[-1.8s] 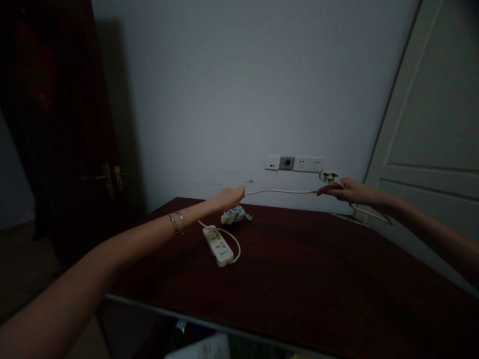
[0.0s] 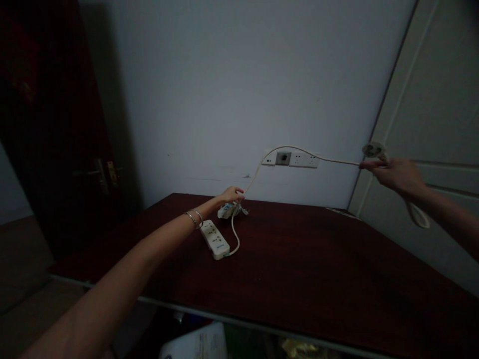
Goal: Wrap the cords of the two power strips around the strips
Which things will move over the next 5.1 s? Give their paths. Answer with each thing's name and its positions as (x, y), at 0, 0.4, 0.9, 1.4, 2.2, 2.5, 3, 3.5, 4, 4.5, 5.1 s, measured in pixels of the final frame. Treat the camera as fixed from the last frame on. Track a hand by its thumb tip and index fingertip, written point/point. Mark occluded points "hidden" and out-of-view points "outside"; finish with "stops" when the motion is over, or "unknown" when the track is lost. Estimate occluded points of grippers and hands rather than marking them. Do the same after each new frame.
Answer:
cream Philips power strip with cord: (214, 239) (215, 240) (216, 238) (231, 192) (231, 171) (231, 171) (236, 176) (270, 209) (272, 199) (268, 195) (266, 193)
left hand: (243, 198)/(243, 194) (209, 234)/(225, 225) (208, 242)/(221, 235) (232, 197)/(237, 190) (236, 165)/(231, 167) (237, 168)/(230, 167) (240, 184)/(238, 172) (266, 219)/(272, 205) (271, 209)/(274, 186) (267, 206)/(272, 180) (266, 206)/(272, 187)
right hand: (365, 166)/(365, 167) (349, 188)/(347, 191) (324, 226)/(323, 228) (292, 187)/(289, 195) (271, 177)/(263, 184) (263, 192)/(258, 193) (261, 205)/(261, 209) (285, 187)/(288, 190) (282, 180)/(285, 188) (282, 175)/(284, 184) (290, 167)/(289, 179)

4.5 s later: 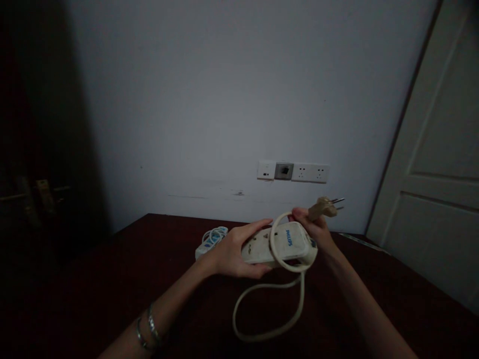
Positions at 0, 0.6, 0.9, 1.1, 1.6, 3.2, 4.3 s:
cream Philips power strip with cord: (269, 247) (266, 246) (263, 244) (261, 241) (256, 239) (259, 235) (227, 231)
left hand: (269, 274)/(274, 222) (265, 270)/(276, 231) (263, 268)/(271, 229) (263, 266)/(268, 227) (262, 262)/(265, 223) (265, 256)/(256, 205) (235, 241)/(239, 213)
right hand: (291, 211)/(294, 224) (308, 204)/(304, 221) (311, 202)/(311, 224) (316, 203)/(316, 227) (324, 202)/(321, 226) (277, 219)/(284, 224) (265, 251)/(274, 258)

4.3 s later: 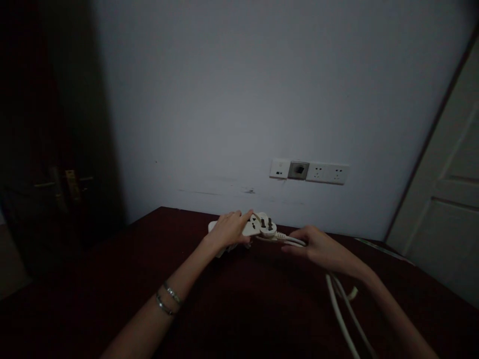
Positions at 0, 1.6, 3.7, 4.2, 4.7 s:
cream Philips power strip with cord: (241, 227) (269, 223) (241, 222) (281, 284) outside
left hand: (248, 238)/(253, 210) (274, 248)/(272, 204) (249, 231)/(247, 210) (285, 307)/(300, 273) outside
right hand: (283, 251)/(292, 258) (290, 214)/(290, 224) unknown

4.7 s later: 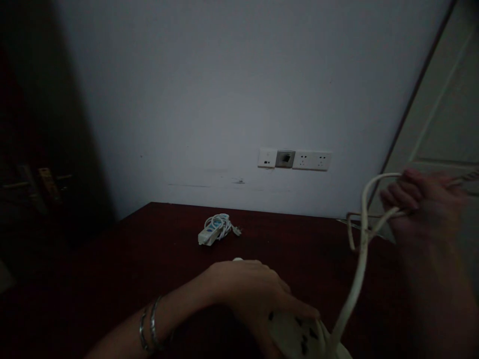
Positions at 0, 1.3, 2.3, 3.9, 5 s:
cream Philips power strip with cord: (293, 327) (255, 221) (228, 214) (250, 213) (203, 198)
left hand: outside/(323, 320) (248, 244)/(257, 199) (238, 223)/(235, 200) (251, 231)/(253, 199) (212, 193)/(209, 194)
right hand: (380, 177)/(418, 192) (270, 225)/(277, 230) (248, 239)/(270, 239) (260, 209)/(261, 214) (282, 206)/(290, 218)

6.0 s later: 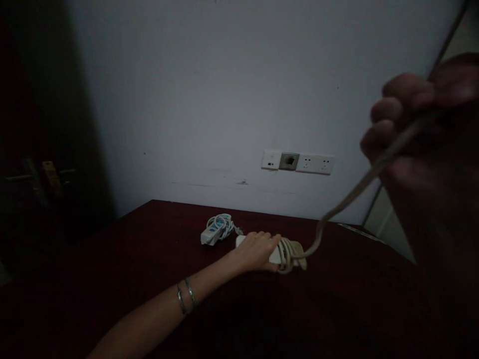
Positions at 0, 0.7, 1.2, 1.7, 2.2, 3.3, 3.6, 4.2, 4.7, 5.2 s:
cream Philips power strip with cord: (272, 251) (326, 327) (283, 258) (298, 295) (266, 250) (258, 233) (268, 260) (272, 252) (262, 240) (259, 229)
left hand: (279, 271)/(280, 238) outside/(338, 292) (278, 283)/(294, 227) (287, 322)/(321, 276) (254, 264)/(277, 221) (257, 251)/(259, 221) (266, 275)/(268, 256) (268, 273)/(269, 239) (251, 253)/(259, 231) (258, 246)/(258, 220)
right hand: outside/(387, 112) (313, 163)/(315, 178) (321, 185)/(322, 186) (298, 199)/(294, 200) (287, 204)/(281, 195) (278, 237)/(281, 230) (267, 218)/(274, 217) (273, 204)/(274, 208) (284, 199)/(285, 200) (306, 191)/(311, 192)

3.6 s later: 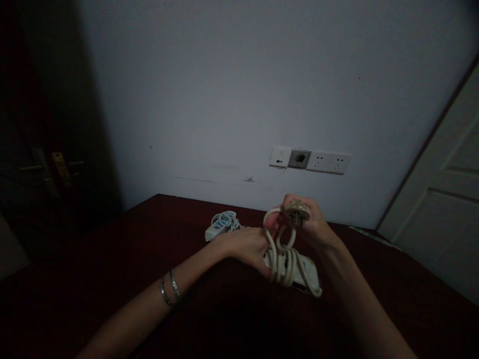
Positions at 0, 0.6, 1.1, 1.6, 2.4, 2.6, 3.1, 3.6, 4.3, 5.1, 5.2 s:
cream Philips power strip with cord: (277, 263) (281, 255) (270, 241) (266, 229) (268, 229) (275, 241) (304, 272) (274, 207) (243, 206) (298, 271) (300, 275)
left hand: (273, 278)/(275, 258) (276, 278)/(278, 241) (259, 255)/(267, 231) (265, 247)/(266, 220) (261, 247)/(263, 229) (264, 257)/(269, 235) (279, 279)/(297, 255) (268, 231)/(267, 191) (244, 215)/(246, 199) (278, 280)/(301, 252) (281, 284)/(302, 258)
right hand: (279, 219)/(285, 219) (284, 203)/(285, 208) (295, 198)/(296, 199) (321, 191)/(326, 193) (302, 226)/(302, 233) (292, 227)/(295, 234) (299, 215)/(302, 217) (297, 204)/(300, 213) (272, 215)/(291, 219) (295, 188)/(313, 202) (293, 190)/(309, 202)

